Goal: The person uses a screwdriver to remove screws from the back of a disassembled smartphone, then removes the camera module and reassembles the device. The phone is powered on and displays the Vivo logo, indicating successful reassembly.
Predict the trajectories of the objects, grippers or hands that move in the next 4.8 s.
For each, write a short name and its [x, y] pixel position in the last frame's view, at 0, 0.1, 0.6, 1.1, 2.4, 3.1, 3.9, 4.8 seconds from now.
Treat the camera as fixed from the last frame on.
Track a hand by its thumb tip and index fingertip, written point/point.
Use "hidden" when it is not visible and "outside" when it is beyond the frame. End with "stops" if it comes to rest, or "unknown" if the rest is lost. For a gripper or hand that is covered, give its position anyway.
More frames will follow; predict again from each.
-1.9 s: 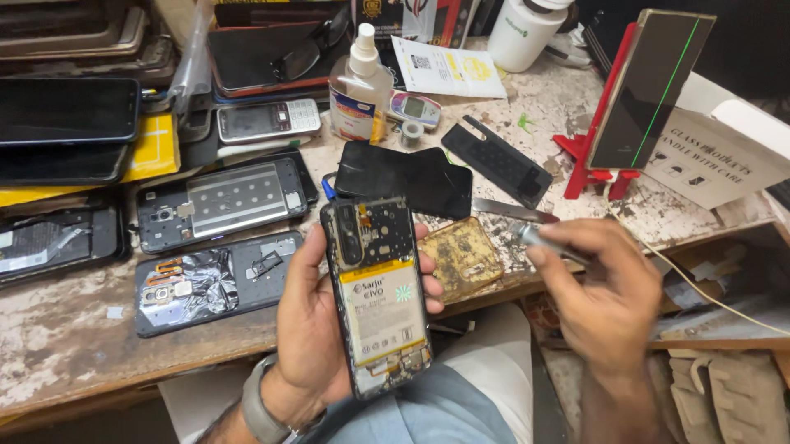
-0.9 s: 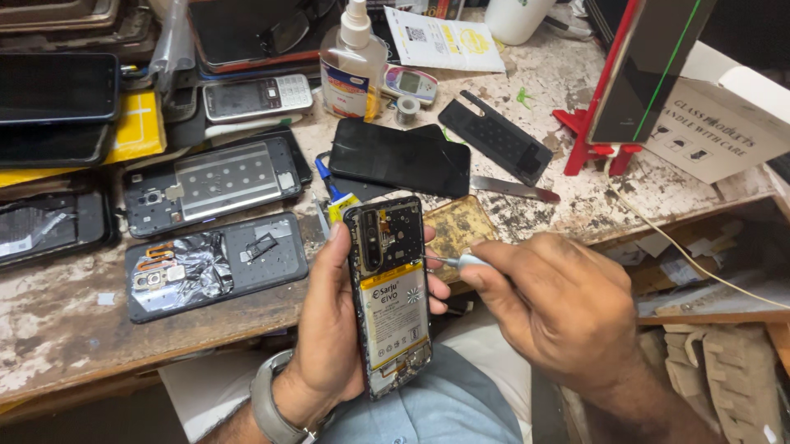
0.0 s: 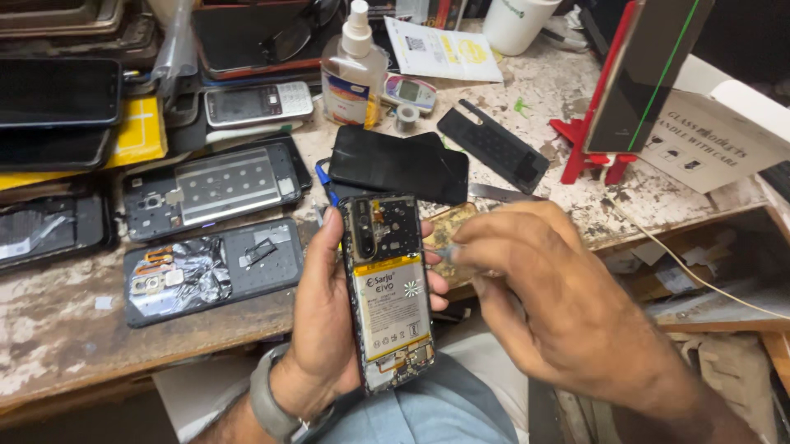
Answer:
opened smartphone with exposed battery: [388, 294] [386, 290] [383, 294] [373, 307] [369, 301] [351, 322] [331, 357] [354, 389]
silver precision screwdriver: [469, 255] [475, 253] [471, 255] [476, 266] [415, 266] [387, 283] [363, 327] [460, 325]
left hand: [325, 211]/[427, 221] [324, 209]/[429, 223] [320, 212]/[427, 228] [307, 225]/[414, 234] [305, 219]/[398, 220] [283, 233]/[391, 243] [255, 263]/[376, 272] [282, 291]/[409, 311]
right hand: [476, 290]/[468, 256] [454, 282]/[472, 216] [459, 295]/[477, 242] [469, 284]/[479, 261] [407, 290]/[412, 261] [385, 293]/[381, 251] [364, 354]/[364, 327] [459, 344]/[464, 327]

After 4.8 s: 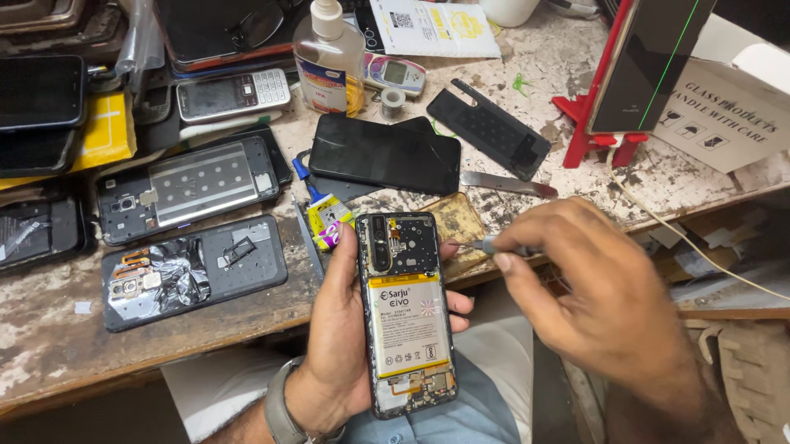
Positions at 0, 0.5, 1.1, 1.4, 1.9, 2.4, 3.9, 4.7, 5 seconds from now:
opened smartphone with exposed battery: [405, 313] [406, 333] [417, 351] [412, 352] [382, 355] [362, 348] [358, 337] [370, 333] [373, 329]
silver precision screwdriver: [504, 247] [496, 279] [507, 272] [499, 274] [453, 271] [440, 251] [466, 240] [422, 252] [431, 248]
left hand: [338, 228]/[452, 245] [338, 248]/[457, 264] [351, 262]/[459, 271] [350, 267]/[458, 282] [317, 263]/[426, 274] [297, 257]/[408, 262] [293, 247]/[399, 252] [304, 243]/[412, 259] [309, 241]/[424, 259]
right hand: [503, 264]/[508, 247] [499, 299]/[503, 278] [503, 289]/[510, 270] [495, 287]/[509, 268] [457, 268]/[457, 253] [438, 265]/[438, 235] [468, 256]/[476, 240] [420, 274]/[426, 251] [429, 274]/[437, 249]

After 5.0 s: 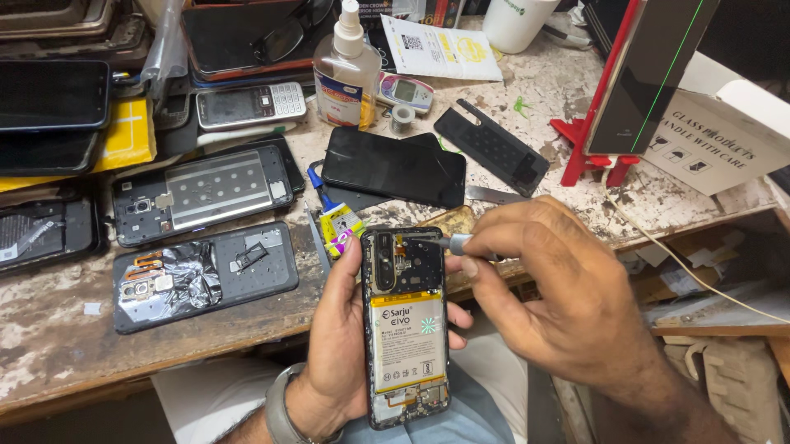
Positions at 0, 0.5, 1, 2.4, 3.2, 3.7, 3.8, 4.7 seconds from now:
opened smartphone with exposed battery: [406, 326] [409, 323] [410, 316] [415, 303] [408, 291] stops
silver precision screwdriver: [473, 245] [511, 244] [533, 261] [580, 237] [556, 216] [511, 254] [508, 252] [490, 238]
left hand: [346, 240]/[455, 259] [350, 233]/[461, 244] [350, 227]/[456, 231] [349, 218]/[451, 219] [344, 210]/[440, 211] [345, 213]/[444, 216] [346, 215]/[447, 221] [345, 210]/[440, 214]
right hand: [467, 271]/[480, 246] [504, 264]/[524, 243] [527, 273]/[548, 257] [588, 205]/[565, 220] [547, 220]/[587, 172] [494, 267]/[527, 234] [492, 265]/[521, 235] [482, 272]/[494, 224]

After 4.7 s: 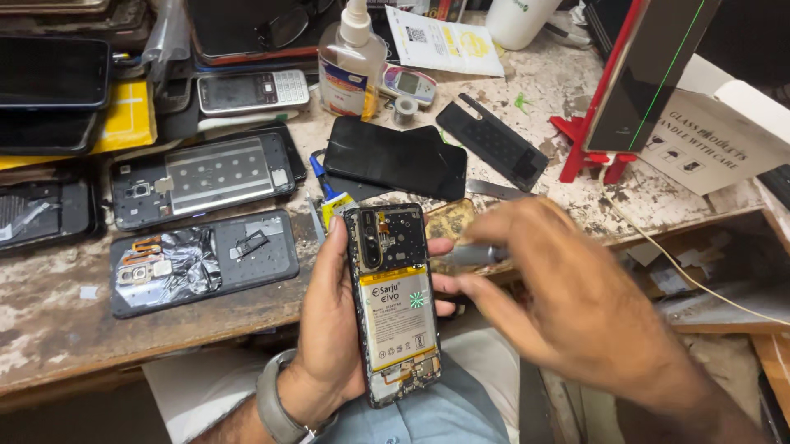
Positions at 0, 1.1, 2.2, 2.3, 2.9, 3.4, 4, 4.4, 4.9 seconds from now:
opened smartphone with exposed battery: [393, 303] [406, 319] [410, 325] [411, 324] [415, 323] [416, 322] [421, 330] [417, 319] [423, 320]
silver precision screwdriver: [479, 255] [487, 249] [515, 290] [510, 297] [520, 319] [511, 311] [513, 309] [518, 315] [573, 298]
left hand: [331, 220]/[429, 226] [345, 231]/[443, 241] [346, 244]/[445, 251] [348, 246]/[444, 252] [351, 251]/[441, 255] [349, 250]/[443, 253] [356, 253]/[429, 250] [351, 248]/[432, 249] [354, 241]/[450, 247]
right hand: [469, 290]/[483, 241] [483, 267]/[490, 246] [473, 288]/[455, 255] [470, 297]/[452, 257] [483, 322]/[455, 267] [483, 308]/[455, 266] [478, 311]/[454, 273] [477, 302]/[465, 268] [606, 258]/[546, 277]

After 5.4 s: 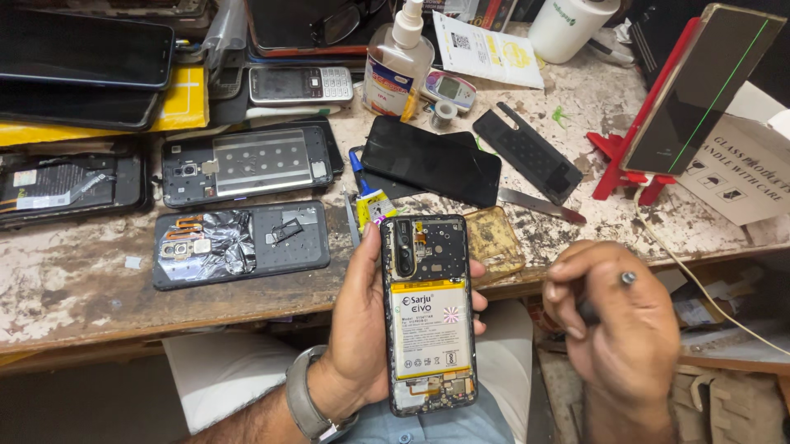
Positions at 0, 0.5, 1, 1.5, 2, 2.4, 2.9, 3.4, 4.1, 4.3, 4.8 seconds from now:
opened smartphone with exposed battery: [428, 314] [436, 324] [434, 318] [435, 313] [437, 313] [440, 317] [446, 318] [451, 316] [458, 306] stops
silver precision screwdriver: [595, 306] [508, 304] [557, 262] [625, 236] [620, 243] [591, 273] [517, 269] [510, 270] [522, 234] stops
left hand: [367, 229]/[463, 240] [375, 233]/[461, 238] [376, 228]/[469, 243] [378, 223]/[468, 221] [380, 224]/[461, 209] [384, 226]/[461, 208] [393, 228]/[462, 205] [403, 228]/[469, 209] [413, 215]/[483, 200] stops
right hand: [611, 262]/[565, 268] [469, 301]/[467, 246] [525, 257]/[529, 244] [615, 206]/[589, 219] [591, 235]/[622, 208] [561, 285]/[620, 247] [493, 283]/[530, 250] [496, 293]/[509, 253] [492, 260]/[514, 192] [510, 272]/[517, 221] [501, 255]/[507, 219]

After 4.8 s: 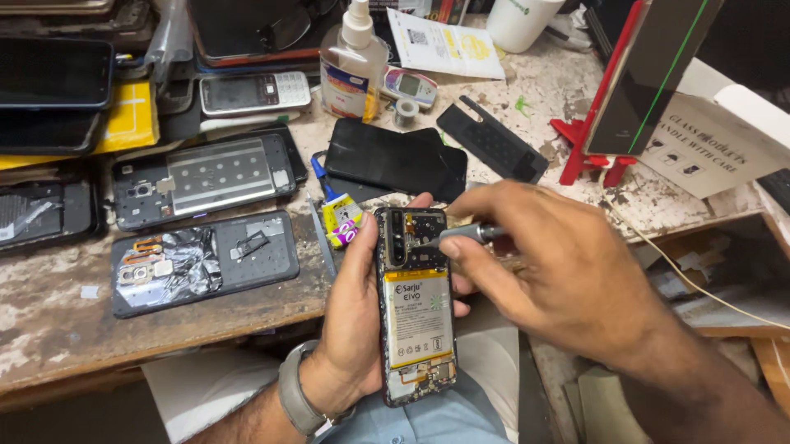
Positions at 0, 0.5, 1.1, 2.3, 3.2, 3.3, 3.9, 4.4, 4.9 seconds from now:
opened smartphone with exposed battery: [416, 303] [406, 307] [427, 303] [399, 327] [407, 331] [407, 329] [408, 329] [412, 327] [416, 324]
silver precision screwdriver: [472, 233] [520, 210] [497, 230] [465, 250] [460, 245] [461, 245] [464, 242] [475, 230] [484, 228]
left hand: [361, 219]/[433, 198] [342, 222]/[436, 233] [371, 210]/[464, 232] [346, 237]/[420, 211] [360, 239]/[431, 217] [358, 238]/[432, 216] [362, 239]/[433, 216] [367, 235]/[438, 214] [372, 233]/[442, 214]
right hand: [448, 251]/[453, 215] [504, 221]/[512, 196] [490, 241]/[497, 223] [462, 268]/[470, 247] [455, 262]/[470, 236] [460, 259]/[472, 236] [447, 260]/[468, 227] [445, 252]/[472, 188] [460, 233]/[469, 189]

